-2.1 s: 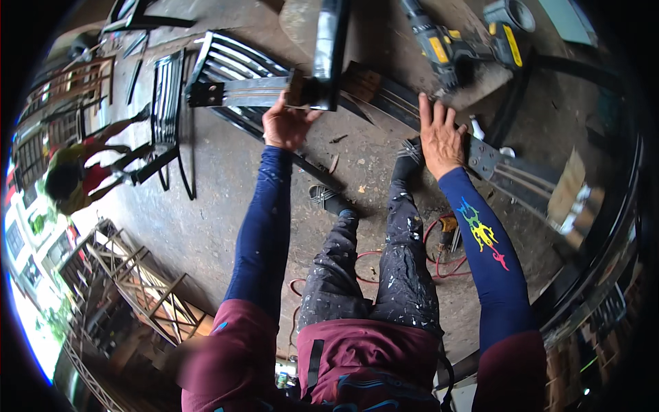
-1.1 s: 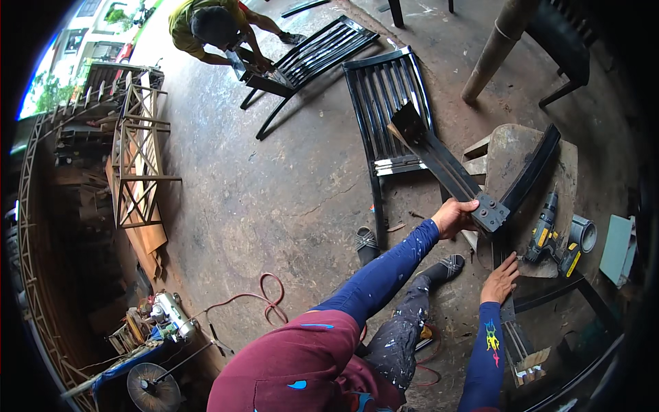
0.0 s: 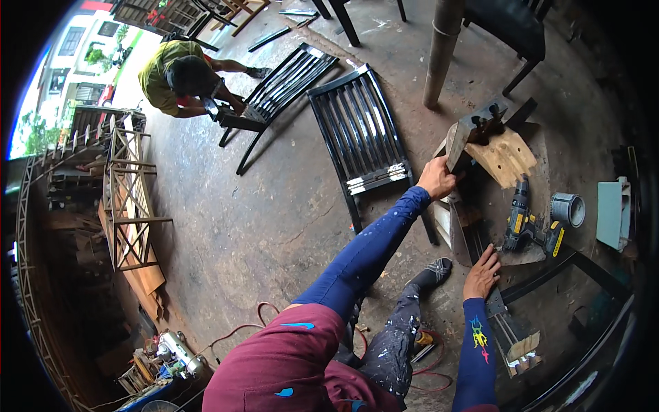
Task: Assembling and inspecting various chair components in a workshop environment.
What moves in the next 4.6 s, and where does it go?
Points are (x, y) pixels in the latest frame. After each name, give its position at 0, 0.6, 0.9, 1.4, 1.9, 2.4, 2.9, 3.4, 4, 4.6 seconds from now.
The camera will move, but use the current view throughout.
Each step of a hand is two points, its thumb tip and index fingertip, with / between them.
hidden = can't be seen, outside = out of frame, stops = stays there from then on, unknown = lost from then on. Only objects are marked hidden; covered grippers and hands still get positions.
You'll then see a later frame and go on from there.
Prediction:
black wooden chair side frame with leg and corner block: (474, 154) (479, 164) (474, 157) (472, 153) (467, 149) (461, 146) (462, 148) (462, 149) (462, 177) (450, 165)
left hand: (460, 173)/(455, 165) (458, 173)/(458, 159) (462, 170)/(459, 159) (459, 171)/(458, 160) (459, 170)/(455, 160) (459, 167)/(457, 159) (459, 168)/(456, 161) (459, 167)/(456, 161) (445, 159)/(450, 161) (428, 148)/(428, 156)

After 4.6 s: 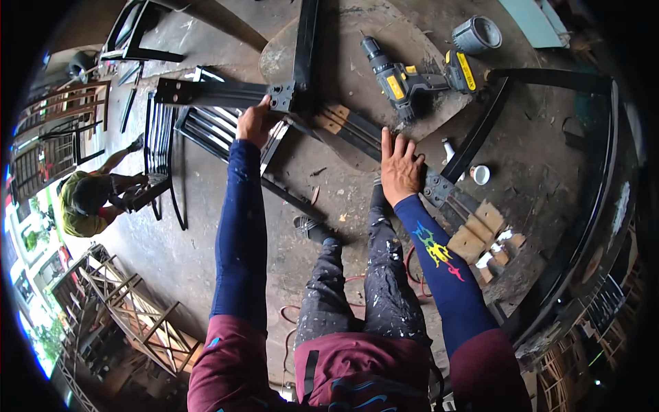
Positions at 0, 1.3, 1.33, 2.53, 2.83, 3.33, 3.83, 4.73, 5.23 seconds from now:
black wooden chair side frame with leg and corner block: (280, 96) (296, 78) (295, 77) (307, 74) stops
black wooden chair side frame with leg and white-glued corner block: (437, 188) (436, 186) (434, 186) (430, 182) (424, 223) (329, 306) (313, 329) (315, 313) (274, 291)
left hand: (266, 96)/(275, 101) (290, 81)/(286, 88) (288, 81)/(285, 88) (342, 118)/(295, 116) (371, 153)/(343, 145) (310, 237)/(314, 223) (297, 259)/(301, 241) (278, 258)/(285, 240) (234, 221)/(245, 206)
right hand: (394, 156)/(390, 127) (391, 155)/(384, 127) (389, 155)/(383, 127) (435, 205)/(464, 180) (427, 247)/(450, 222) (383, 308)/(372, 295) (312, 215)/(286, 213) (397, 259)/(393, 250) (291, 333)/(263, 273)

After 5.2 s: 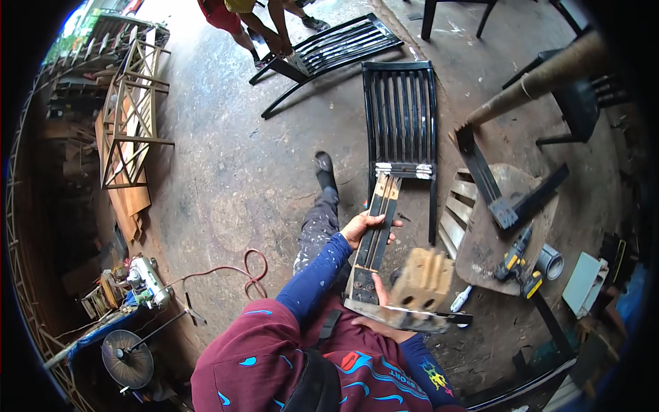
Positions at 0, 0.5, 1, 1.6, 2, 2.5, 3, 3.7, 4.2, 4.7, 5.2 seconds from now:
black wooden chair side frame with leg and white-glued corner block: (364, 285) (343, 160) (343, 123) (323, 122) (299, 133) (295, 128) (292, 128) (292, 130) (293, 130) (293, 128) (284, 129)
left hand: (383, 214)/(393, 211) (337, 126)/(343, 130) (251, 162)/(253, 165) (223, 195)/(227, 197) (213, 164)/(217, 168) (217, 158)/(221, 162) (217, 153)/(220, 157) (217, 147)/(221, 151) (221, 145)/(224, 148) (223, 141)/(226, 145) (232, 125)/(237, 128)
right hand: (352, 323)/(379, 273) (335, 177)/(362, 154) (335, 131)/(361, 117) (311, 128)/(339, 121) (285, 141)/(304, 134) (284, 131)/(304, 131) (282, 131)/(293, 134) (283, 132)/(296, 135) (284, 132)/(297, 135) (285, 129)/(295, 135) (273, 130)/(283, 136)

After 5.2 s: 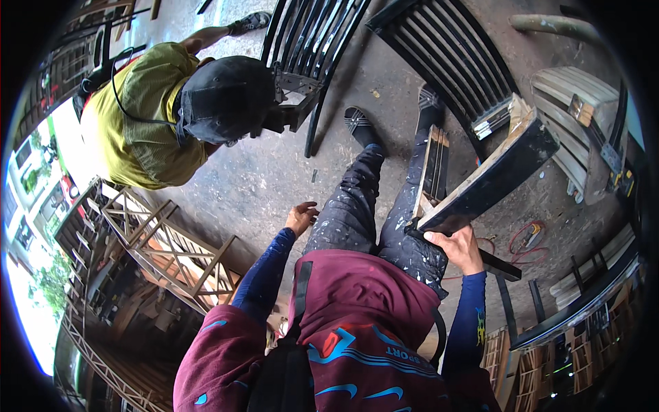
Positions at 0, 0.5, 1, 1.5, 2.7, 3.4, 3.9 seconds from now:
black wooden chair side frame with leg and white-glued corner block: (432, 216) (436, 258) (460, 267) (494, 283) (538, 287) (500, 254) (482, 237)
left hand: (314, 210)/(317, 204) (304, 209)/(307, 202) (334, 215)/(333, 205) (388, 260)/(385, 252) (450, 272)/(444, 266) (364, 138)/(353, 120) (332, 93)/(322, 80)
right hand: (430, 234)/(435, 222) (429, 279)/(436, 263) (449, 288)/(455, 282) (484, 296)/(484, 290) (532, 300)/(532, 294) (494, 273)/(504, 249) (475, 259)/(485, 234)

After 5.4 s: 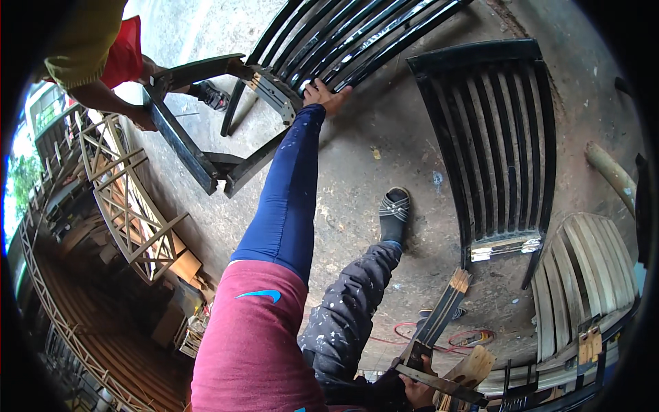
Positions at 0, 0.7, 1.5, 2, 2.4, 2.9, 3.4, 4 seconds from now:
black wooden chair side frame with leg and white-glued corner block: (417, 358) (416, 354) (409, 361) (405, 347) (412, 359) (409, 380) (446, 392) (477, 394)
left hand: (352, 88)/(313, 80) (326, 74)/(287, 77) (274, 121)/(258, 122) (140, 91)/(133, 97) (215, 170)/(199, 158) (417, 326)/(424, 314) (483, 375)/(485, 367) (479, 382)/(484, 366)
right hand: (402, 375)/(421, 360) (399, 371)/(419, 356) (392, 377)/(411, 363) (387, 360)/(402, 347) (393, 372)/(398, 368) (393, 391)/(402, 387) (442, 390)/(457, 388) (463, 401)/(476, 398)

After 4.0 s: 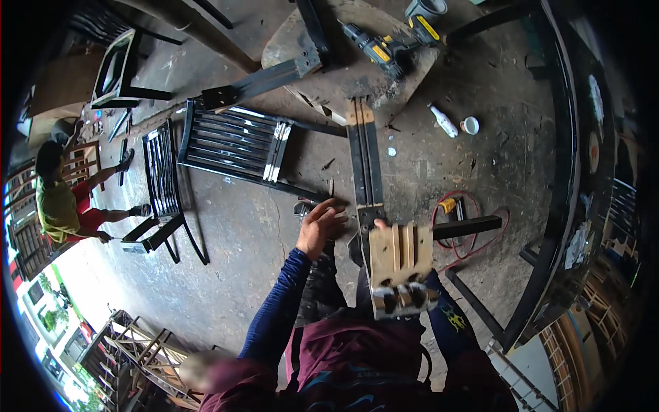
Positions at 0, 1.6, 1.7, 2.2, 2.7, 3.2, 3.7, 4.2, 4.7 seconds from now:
black wooden chair side frame with leg and corner block: (305, 64) (305, 64) (305, 64) (311, 58) (298, 56) (297, 65) hidden outside (519, 25)
black wooden chair side frame with leg and white-glued corner block: (374, 221) (285, 204) (283, 205) (270, 219) (265, 237) (267, 283) (252, 183) (287, 75) (271, 96)
left hand: (331, 210)/(335, 199) (280, 223)/(250, 212) (275, 228)/(246, 217) (263, 242)/(235, 237) (266, 259)/(239, 258) (276, 307)/(248, 310) (261, 203)/(235, 195) (292, 82)/(263, 58) (271, 109)/(257, 100)
right hand: (382, 246)/(380, 225) (383, 227)/(379, 220) (383, 207)/(381, 203) (321, 64)/(311, 29) (282, 78)/(263, 55) (282, 85)/(267, 64) unknown

